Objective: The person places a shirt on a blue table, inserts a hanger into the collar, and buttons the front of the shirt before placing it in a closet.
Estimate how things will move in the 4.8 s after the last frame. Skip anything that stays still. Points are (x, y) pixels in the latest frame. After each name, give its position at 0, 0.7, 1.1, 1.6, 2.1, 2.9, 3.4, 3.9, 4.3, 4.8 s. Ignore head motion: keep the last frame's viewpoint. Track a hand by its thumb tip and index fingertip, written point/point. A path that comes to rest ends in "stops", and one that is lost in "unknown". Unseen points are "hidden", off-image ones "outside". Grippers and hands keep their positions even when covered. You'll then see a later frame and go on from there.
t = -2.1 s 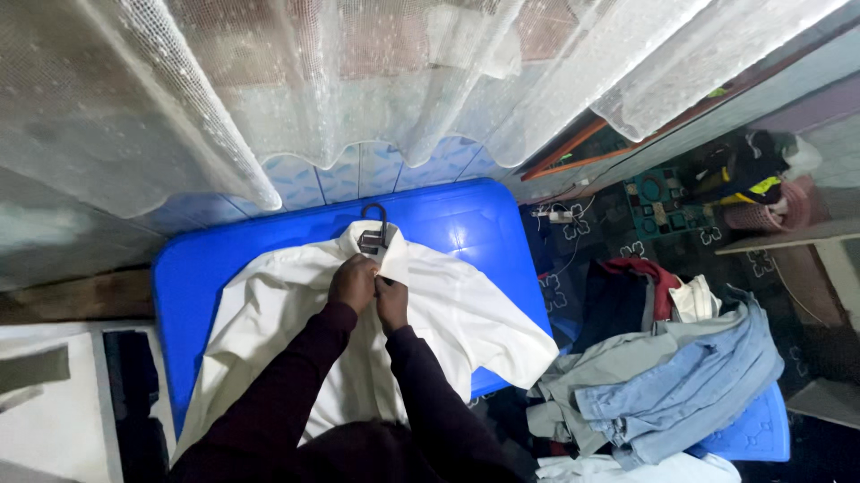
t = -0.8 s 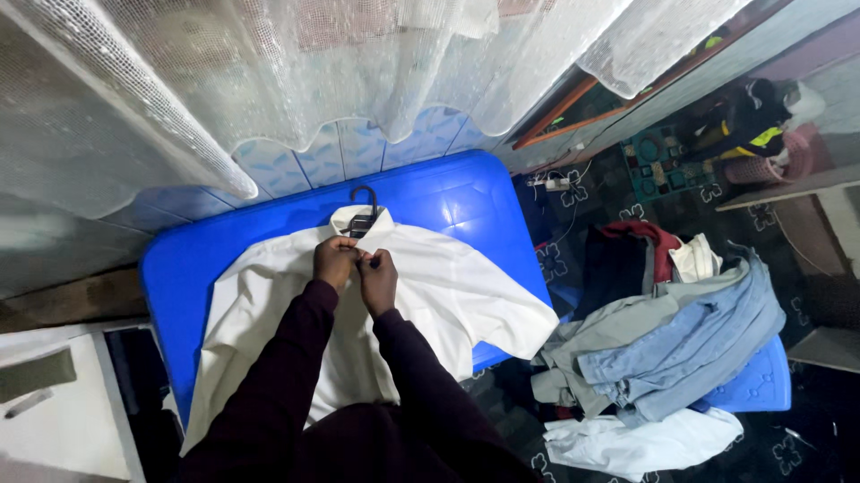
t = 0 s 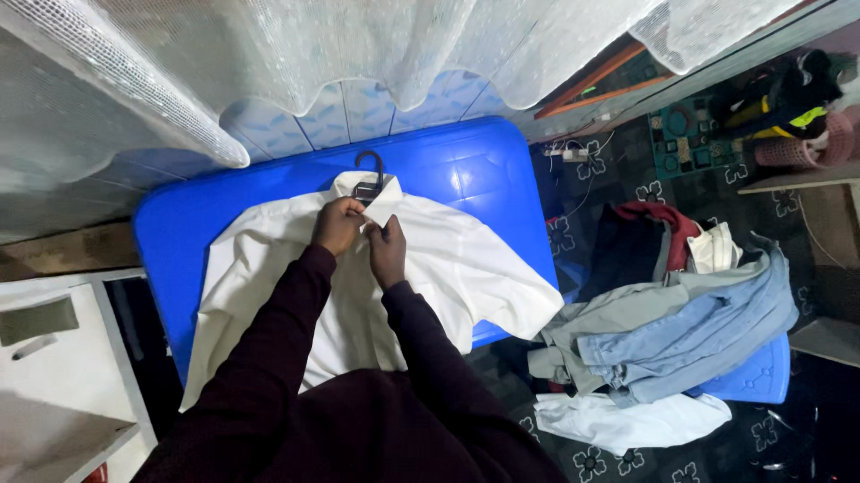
cream button-up shirt with black hanger: (363, 287) (365, 285) (363, 275) (365, 270) (368, 274) stops
left hand: (362, 216)/(362, 210) (365, 211)/(360, 209) (367, 200)/(368, 194) (358, 235)/(365, 218) (368, 223)/(369, 215) (364, 231)/(361, 230) (362, 243)/(365, 242) (359, 244)/(363, 240) (361, 245)/(360, 239) (364, 236)/(361, 236)
right hand: (372, 228)/(373, 222) (371, 226)/(372, 223) (363, 239)/(374, 235) (377, 240)/(384, 235) (375, 241)/(382, 236) (378, 242)/(387, 241) (365, 241)/(376, 240) (368, 244)/(374, 241) stops

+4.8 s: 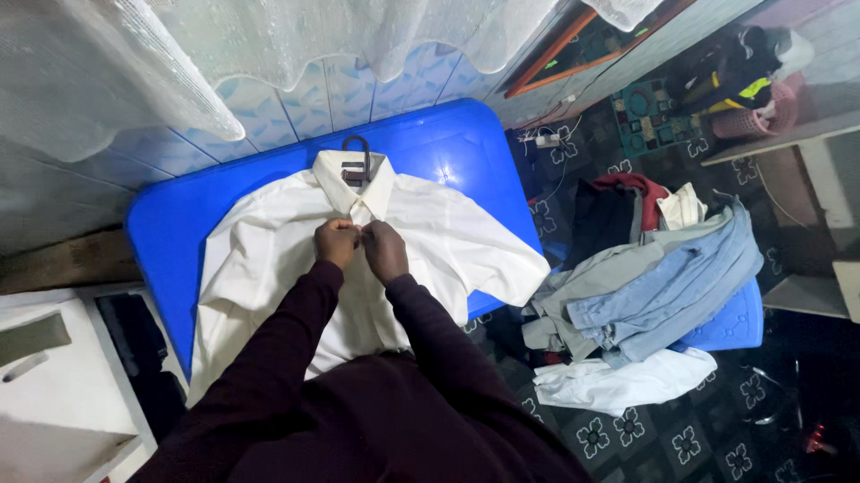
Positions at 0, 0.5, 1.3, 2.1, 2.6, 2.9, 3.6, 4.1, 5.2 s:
cream button-up shirt with black hanger: (360, 268) (363, 261) (357, 258) (352, 250) (351, 249) (351, 253) (345, 255) (348, 255) (355, 263)
left hand: (359, 227)/(355, 226) (356, 224)/(354, 219) (360, 218)/(354, 216) (362, 265)/(341, 263) (328, 280)/(321, 282) (335, 274)/(340, 260) (331, 255)/(328, 249) (350, 255)/(353, 254) (360, 257)/(359, 256)
right hand: (362, 235)/(367, 234) (369, 226)/(368, 229) (354, 263)/(372, 244) (375, 244)/(378, 244) (366, 253)/(373, 250) (364, 256)/(370, 254) (360, 260)/(366, 260) (358, 256)/(367, 258) (365, 258)/(373, 258)

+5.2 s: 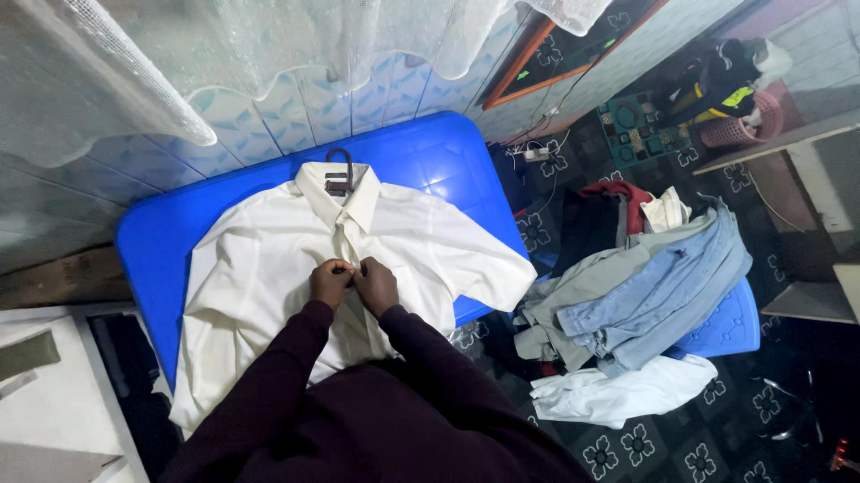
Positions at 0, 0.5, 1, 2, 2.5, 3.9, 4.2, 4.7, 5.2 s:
left hand: (351, 271)/(350, 269) (348, 270)/(349, 267) (356, 267)/(353, 268) (355, 268)/(346, 265) (344, 267)/(342, 264) (313, 380)/(307, 377) (351, 320)/(337, 303) (341, 309)/(340, 305) (353, 308)/(349, 303)
right hand: (355, 270)/(363, 270) (360, 278)/(357, 271) (355, 271)/(362, 269) (362, 265)/(358, 270) (378, 293)/(382, 280) (378, 296)/(387, 294) (372, 304)/(379, 301) (361, 307)/(367, 308) (360, 306)/(364, 308)

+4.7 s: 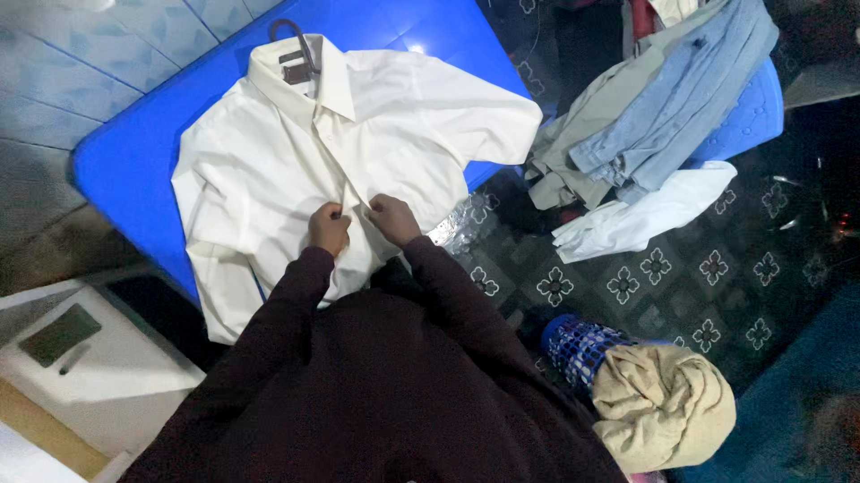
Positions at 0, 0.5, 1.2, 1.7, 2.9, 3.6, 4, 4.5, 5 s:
left hand: (348, 218)/(347, 214) (358, 213)/(353, 210) (355, 212)/(351, 210) (357, 212)/(353, 210) (360, 215)/(361, 221) (357, 208)/(352, 207) (363, 203)/(367, 213) (365, 199)/(362, 205) (364, 192)/(361, 194)

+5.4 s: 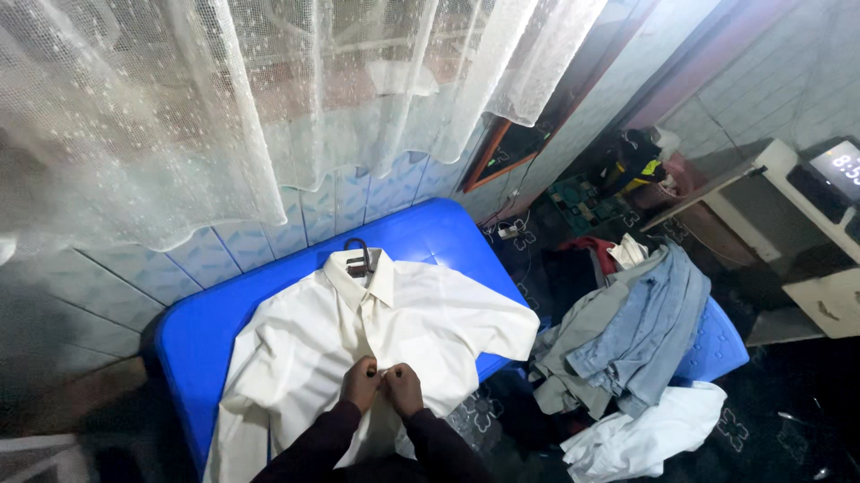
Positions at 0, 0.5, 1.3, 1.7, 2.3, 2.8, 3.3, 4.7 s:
left hand: (383, 369)/(376, 365) (383, 379)/(376, 373) (385, 380)/(380, 379) (387, 379)/(380, 382) (331, 418)/(322, 397) (339, 371)/(322, 341) (328, 335)/(316, 308) (360, 434)/(356, 419)
right hand: (387, 368)/(388, 373) (391, 379)/(388, 388) (386, 382)/(391, 383) (386, 381)/(387, 387) (398, 395)/(399, 367) (399, 338)/(401, 308) (389, 307)/(397, 286) (358, 464)/(355, 449)

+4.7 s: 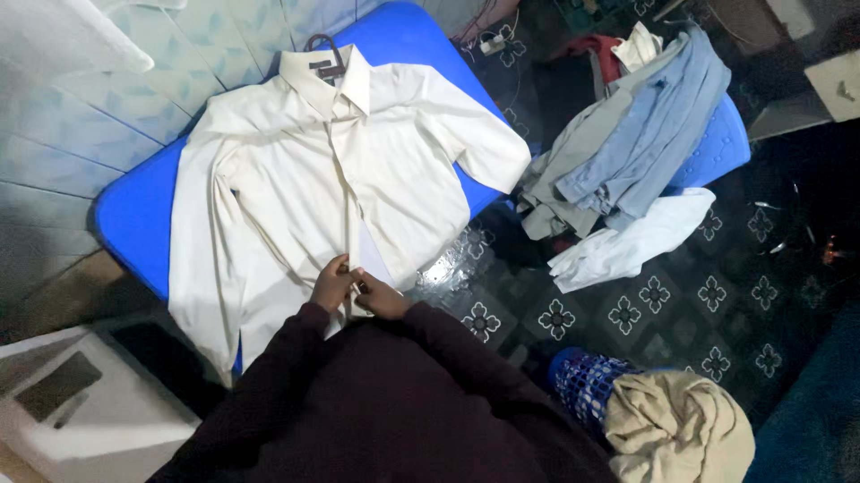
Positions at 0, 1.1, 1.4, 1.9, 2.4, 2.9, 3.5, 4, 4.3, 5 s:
cream button-up shirt with black hanger: (339, 190) (320, 195) (325, 194) (331, 209) (338, 206) (332, 204) (339, 174) (339, 168) (339, 166) (343, 173)
left hand: (357, 268)/(351, 255) (339, 285)/(345, 273) (350, 284)/(346, 278) (361, 238)/(348, 236) (356, 234)/(349, 236) (363, 233)/(354, 238) (361, 223)/(355, 228) (357, 219)/(354, 221) (353, 220)/(353, 221) (348, 220)/(349, 214)
right hand: (357, 295)/(353, 282) (390, 278)/(395, 276) (384, 282)/(389, 280) (362, 249)/(367, 239) (369, 242)/(370, 236) (366, 235)/(372, 234) (357, 225)/(365, 225) (359, 221)/(363, 220) (358, 220)/(358, 224) (353, 229)/(365, 228)

